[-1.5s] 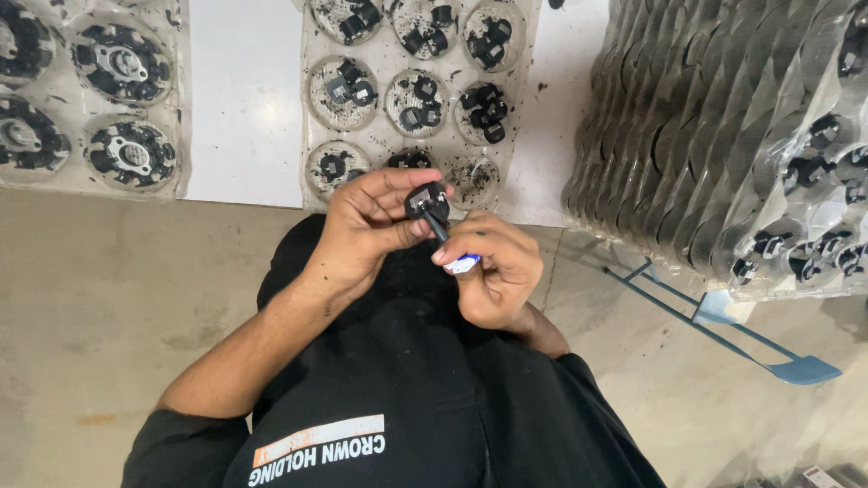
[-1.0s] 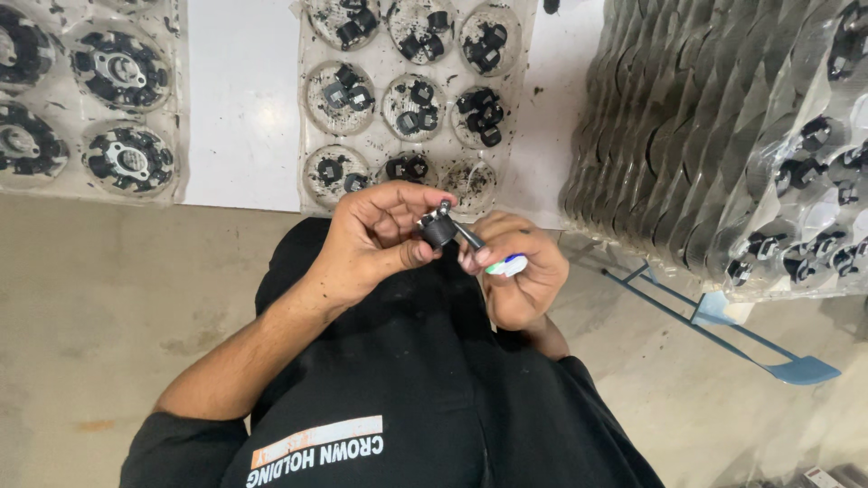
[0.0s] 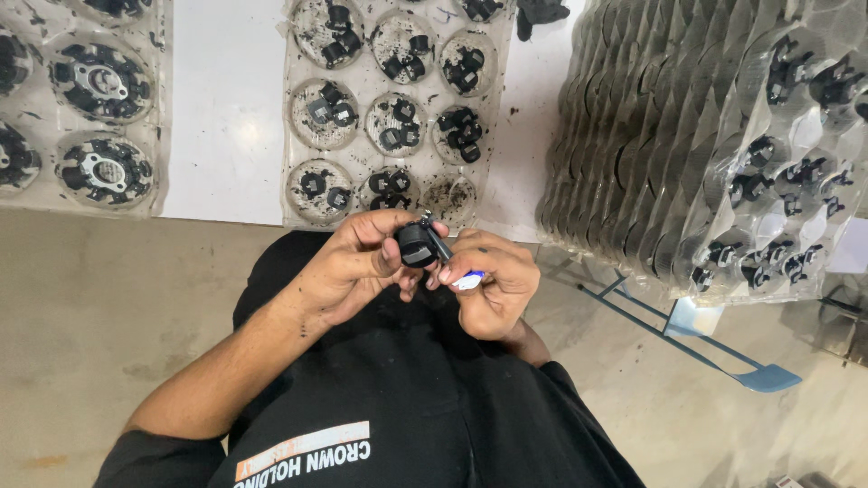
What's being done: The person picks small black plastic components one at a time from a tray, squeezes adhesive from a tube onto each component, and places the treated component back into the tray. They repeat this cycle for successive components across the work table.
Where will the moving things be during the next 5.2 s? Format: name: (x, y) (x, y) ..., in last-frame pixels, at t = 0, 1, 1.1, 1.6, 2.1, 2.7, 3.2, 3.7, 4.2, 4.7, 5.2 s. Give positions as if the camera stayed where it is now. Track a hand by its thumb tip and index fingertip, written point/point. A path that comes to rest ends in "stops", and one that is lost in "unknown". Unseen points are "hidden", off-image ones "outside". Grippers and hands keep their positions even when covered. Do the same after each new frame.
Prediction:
small black plastic component: (416, 244) (326, 175) (318, 174) (307, 205) hidden hidden hidden hidden hidden hidden hidden
small black plastic component: (313, 184) (313, 184) (313, 184) (313, 184) (308, 171) (278, 160) (337, 229) (366, 233) (370, 232) (368, 227) (377, 249)
crumpled adhesive tube with dark nozzle: (462, 277) (500, 228) (501, 227) (489, 222) (471, 229) (450, 223) (431, 265) (427, 274) (428, 280) (429, 269) (450, 258)
left hand: (392, 246)/(439, 231) (343, 179)/(321, 160) (332, 181)/(310, 163) (328, 217)/(297, 210) (333, 166)/(304, 172) (315, 169)/(296, 137) (372, 220)/(381, 166) (375, 233)/(394, 186) (376, 235)/(394, 189) (389, 234)/(393, 183) (380, 247)/(405, 209)
right hand: (452, 264)/(449, 271) (504, 231)/(493, 220) (504, 232)/(498, 219) (480, 226)/(488, 208) (464, 237)/(465, 216) (437, 230)/(455, 213) (415, 276)/(434, 254) (407, 286)/(431, 263) (401, 293)/(432, 272) (407, 275)/(428, 264) (441, 258)/(438, 248)

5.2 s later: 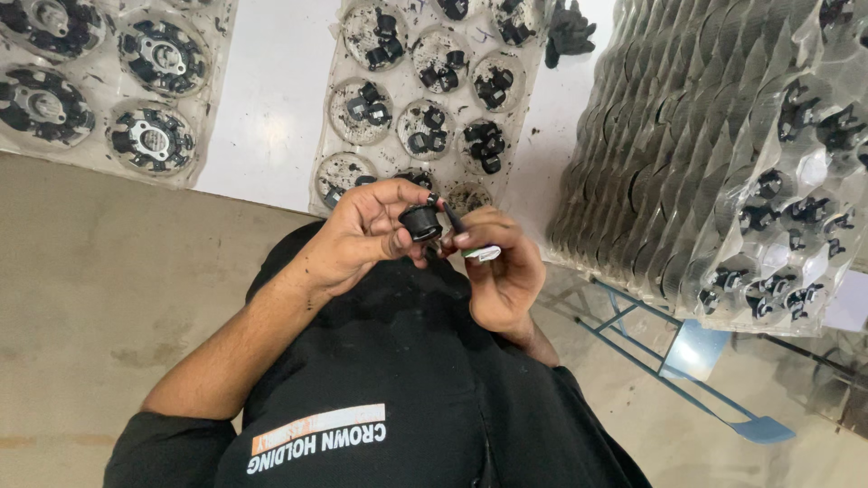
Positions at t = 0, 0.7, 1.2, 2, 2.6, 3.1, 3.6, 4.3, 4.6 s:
small black plastic component: (420, 222) (423, 236) (420, 236) (340, 172) stops
crumpled adhesive tube with dark nozzle: (475, 251) (460, 265) (459, 271) (486, 251) (495, 238) (525, 245) (552, 244) (529, 243) (497, 227)
left hand: (410, 234)/(435, 204) (407, 246)/(439, 223) (403, 240)/(436, 222) (326, 178)/(334, 161) (471, 220)/(486, 215) (510, 245)/(508, 239) (556, 259)/(552, 250) (529, 252)/(524, 243) (492, 230)/(488, 221)
right hand: (467, 250)/(464, 241) (456, 264)/(453, 258) (455, 266)/(449, 264) (484, 261)/(480, 244) (504, 240)/(505, 229) (527, 246)/(529, 236) (561, 224)/(540, 228) (537, 236)/(522, 219) (506, 219)/(497, 210)

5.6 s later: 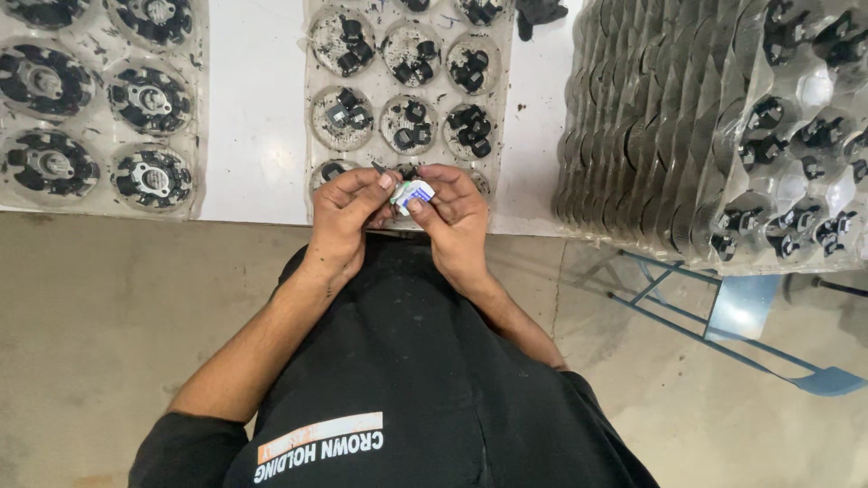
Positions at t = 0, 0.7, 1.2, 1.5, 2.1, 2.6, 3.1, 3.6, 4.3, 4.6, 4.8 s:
small black plastic component: (338, 117) (336, 127) (351, 138) (393, 182) (414, 205) (415, 210) (416, 212) (415, 211) (428, 229) (432, 238) (432, 240)
crumpled adhesive tube with dark nozzle: (411, 195) (476, 171) (460, 203) (470, 223) (473, 256) (474, 261) (469, 267) (467, 273) (490, 264) stops
left hand: (384, 181)/(394, 182) (343, 137)/(339, 108) (363, 152)/(356, 114) (402, 204)/(398, 157) (408, 224)/(427, 177) (410, 232)/(428, 182) (412, 233)/(430, 181) (409, 232)/(427, 181) (425, 246)/(442, 204) (425, 250)/(445, 221) (422, 251)/(442, 221)
right hand: (415, 206)/(424, 177) (478, 171)/(477, 163) (453, 207)/(456, 193) (455, 234)/(449, 220) (462, 257)/(448, 257) (460, 261)/(446, 263) (457, 264)/(445, 266) (448, 270)/(438, 268) (483, 269)/(464, 250) (478, 265)/(464, 267) (474, 266)/(460, 268)

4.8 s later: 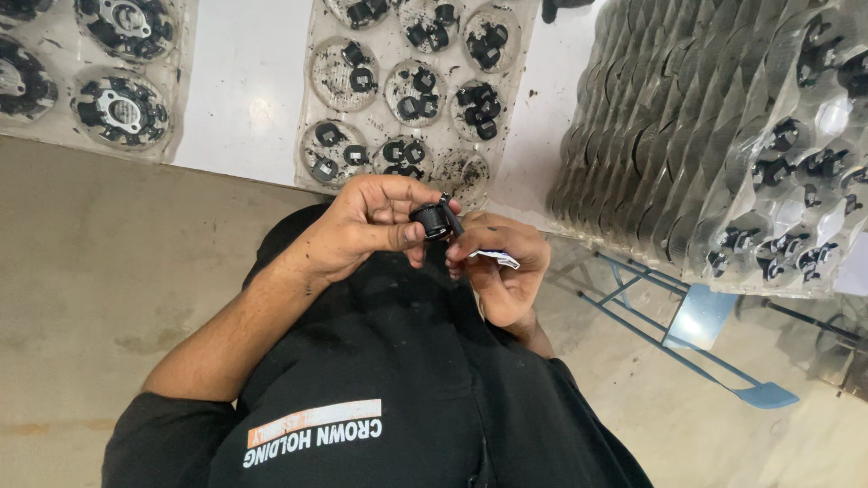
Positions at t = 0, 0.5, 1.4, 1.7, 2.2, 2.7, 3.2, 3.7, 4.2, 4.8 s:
small black plastic component: (433, 221) (428, 221) (328, 87) stops
small black plastic component: (354, 53) (354, 53) (354, 53) (354, 53) (365, 56) (385, 82) (446, 167) (446, 181) (440, 179) (439, 175)
crumpled adhesive tube with dark nozzle: (486, 255) (482, 261) (501, 221) (490, 216) (477, 210) (480, 222) (488, 236) (489, 251) (488, 251) (496, 237)
left hand: (419, 230)/(442, 201) (413, 226)/(449, 211) (341, 97)/(323, 69) (349, 99)/(324, 64) (361, 60)/(366, 37) (387, 111)/(387, 67) (432, 193)/(448, 146) (432, 208)/(453, 163) (427, 205)/(449, 160) (437, 203)/(451, 154)
right hand: (472, 253)/(457, 253) (465, 254)/(452, 256) (494, 227)/(481, 212) (481, 218)/(469, 203) (466, 207)/(454, 194) (475, 215)/(457, 212) (475, 226)/(459, 235) (476, 246)/(462, 252) (474, 245)/(460, 249) (480, 232)/(466, 231)

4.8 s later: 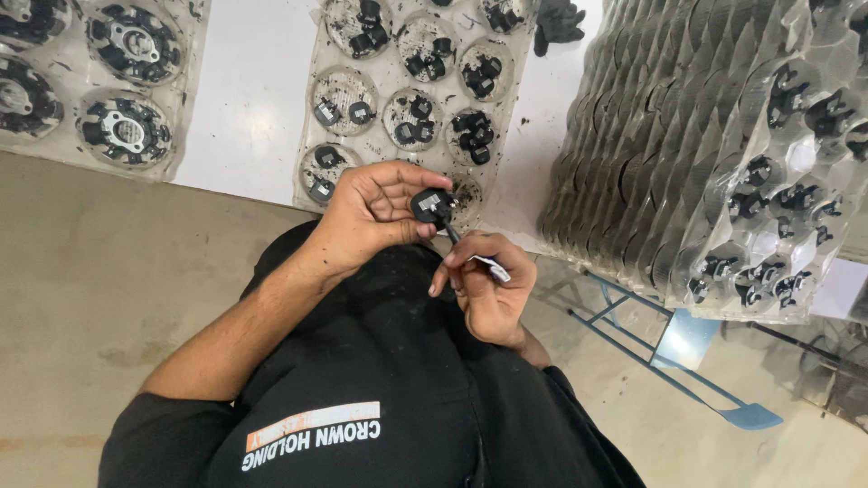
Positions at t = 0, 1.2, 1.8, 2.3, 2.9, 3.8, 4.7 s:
small black plastic component: (431, 206) (440, 231) (436, 228) (398, 131) (340, 85) (332, 82) (332, 82)
crumpled adhesive tube with dark nozzle: (486, 263) (486, 273) (483, 268) (503, 235) (485, 247) (610, 340) (569, 325)
left hand: (429, 229)/(443, 183) (426, 238)/(452, 214) (418, 224)/(451, 215) (399, 148)/(398, 112) (330, 93)/(355, 77) (499, 268)/(511, 254) (405, 262)/(396, 249)
right hand: (470, 258)/(456, 257) (470, 266)/(456, 266) (469, 263)/(454, 262) (489, 231)/(471, 222) (476, 240)/(461, 231) (635, 349)/(608, 315) (579, 315)/(571, 312)

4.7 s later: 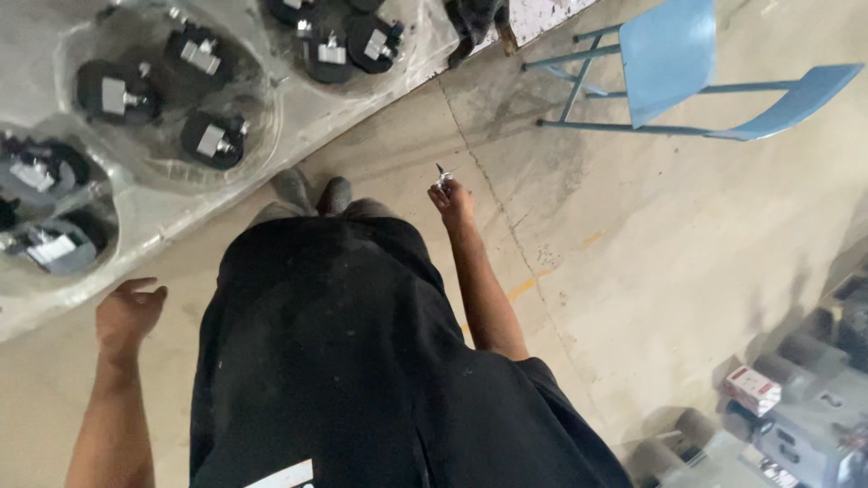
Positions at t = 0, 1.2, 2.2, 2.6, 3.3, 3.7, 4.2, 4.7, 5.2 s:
full blue and white adhesive tube: hidden outside (204, 240) (81, 208) outside outside outside outside outside
left hand: (176, 280)/(162, 273) (291, 268)/(278, 266) (192, 391)/(181, 387) outside outside outside outside outside outside
right hand: (445, 161)/(437, 164) outside (221, 249)/(202, 230) (104, 217)/(80, 191) outside outside outside outside outside

